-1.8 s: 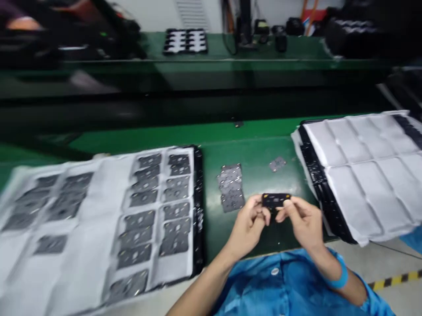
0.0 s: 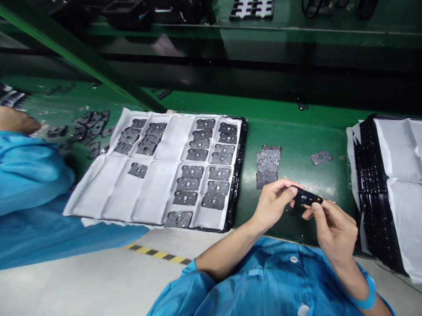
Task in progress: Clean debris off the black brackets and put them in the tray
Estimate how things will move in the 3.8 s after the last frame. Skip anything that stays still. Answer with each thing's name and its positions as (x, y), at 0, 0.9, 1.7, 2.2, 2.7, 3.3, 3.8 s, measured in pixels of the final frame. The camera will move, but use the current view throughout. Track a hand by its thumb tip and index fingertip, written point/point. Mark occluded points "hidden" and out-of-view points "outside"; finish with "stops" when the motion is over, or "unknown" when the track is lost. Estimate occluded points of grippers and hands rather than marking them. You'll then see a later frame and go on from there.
black plastic bracket: (306, 197) (309, 202) (271, 192) (267, 187) stops
black plastic bracket: (321, 158) (321, 158) (321, 158) (321, 156) (324, 161) (302, 193) (302, 198)
left hand: (301, 188)/(302, 192) (302, 196)/(305, 202) (267, 192)/(267, 189) (260, 196)/(263, 187) (266, 193)/(267, 188) (303, 191)/(294, 200) (308, 202)/(303, 204)
right hand: (313, 205)/(307, 207) (319, 199)/(311, 201) (304, 189)/(303, 178) (321, 162)/(321, 148) (323, 165)/(321, 161) (309, 198)/(308, 192) (311, 193)/(310, 196)

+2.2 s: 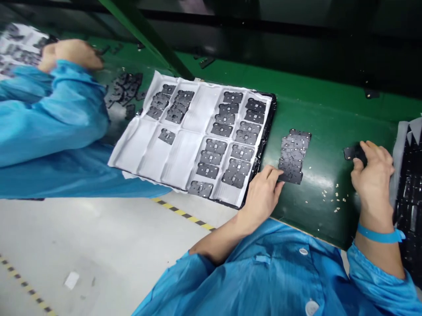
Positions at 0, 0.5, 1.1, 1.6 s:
black plastic bracket: (355, 153) (359, 159) (331, 189) (330, 194)
left hand: (279, 182)/(283, 174) (287, 181)/(288, 176) (335, 187)/(319, 195) (337, 200)/(329, 200)
right hand: (353, 159)/(357, 143) (357, 163)/(355, 158) (340, 196)/(337, 189) (343, 191)/(339, 194)

